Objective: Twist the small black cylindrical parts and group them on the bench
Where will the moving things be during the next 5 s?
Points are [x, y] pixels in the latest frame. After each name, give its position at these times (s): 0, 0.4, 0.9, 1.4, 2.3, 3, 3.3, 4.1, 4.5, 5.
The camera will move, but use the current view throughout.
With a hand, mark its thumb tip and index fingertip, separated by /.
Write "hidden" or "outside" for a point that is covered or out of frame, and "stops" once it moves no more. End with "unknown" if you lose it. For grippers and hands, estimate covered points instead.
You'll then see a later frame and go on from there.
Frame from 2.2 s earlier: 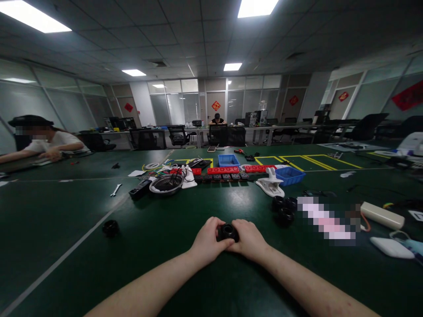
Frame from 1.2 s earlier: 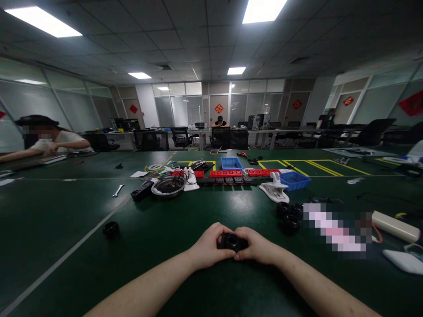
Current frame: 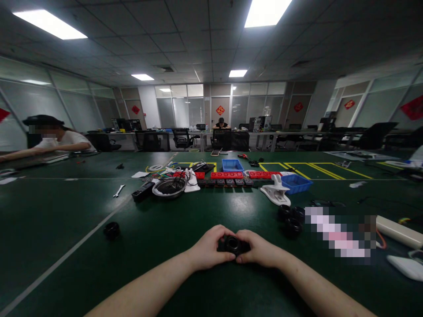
right hand: [238, 263]/[234, 250] [237, 265]/[237, 248] [231, 262]/[231, 239] [237, 263]/[234, 251] [231, 253]/[237, 245] [236, 263]/[231, 247] [239, 263]/[233, 248] [235, 262]/[229, 242] [238, 263]/[231, 246] [238, 264]/[233, 249]

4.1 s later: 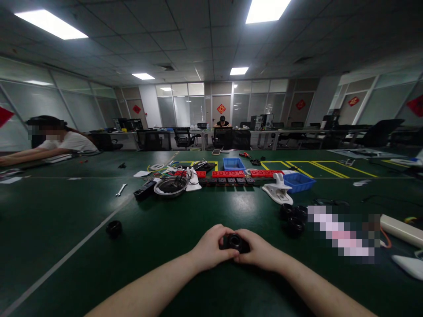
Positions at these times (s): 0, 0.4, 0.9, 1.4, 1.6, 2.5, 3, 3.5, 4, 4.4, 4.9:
right hand: [237, 261]/[231, 241] [240, 262]/[233, 245] [240, 262]/[235, 247] [232, 256]/[238, 243] [234, 261]/[231, 240] [235, 259]/[239, 244] [239, 260]/[232, 242] [239, 259]/[233, 244] [235, 256]/[239, 243] [235, 257]/[231, 240] [240, 260]/[233, 246]

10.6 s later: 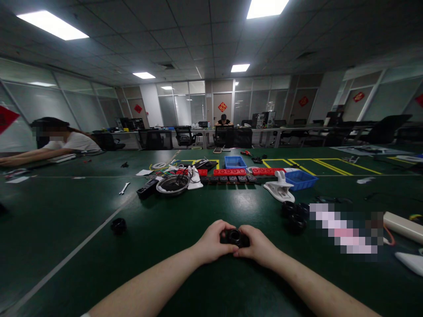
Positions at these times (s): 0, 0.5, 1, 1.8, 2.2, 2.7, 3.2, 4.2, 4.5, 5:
right hand: [236, 254]/[240, 242] [236, 257]/[232, 239] [240, 256]/[236, 245] [233, 249]/[239, 239] [239, 253]/[234, 240] [240, 254]/[235, 243] [234, 253]/[240, 240] [242, 254]/[236, 243] [240, 256]/[239, 242] [233, 249]/[236, 234]

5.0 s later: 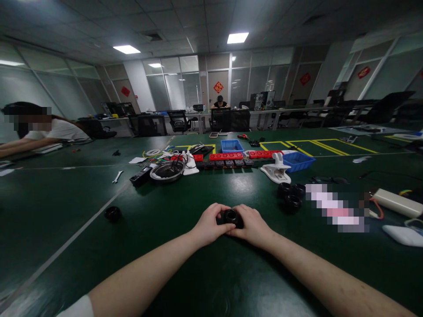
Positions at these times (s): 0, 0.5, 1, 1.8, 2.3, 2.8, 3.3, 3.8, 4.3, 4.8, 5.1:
right hand: [229, 230]/[232, 215] [235, 235]/[229, 222] [234, 234]/[231, 221] [233, 236]/[230, 221] [237, 236]/[231, 224] [233, 236]/[234, 222] [230, 230]/[233, 218] [237, 235]/[230, 223] [236, 234]/[232, 223] [231, 229]/[238, 223] [230, 232]/[229, 218]

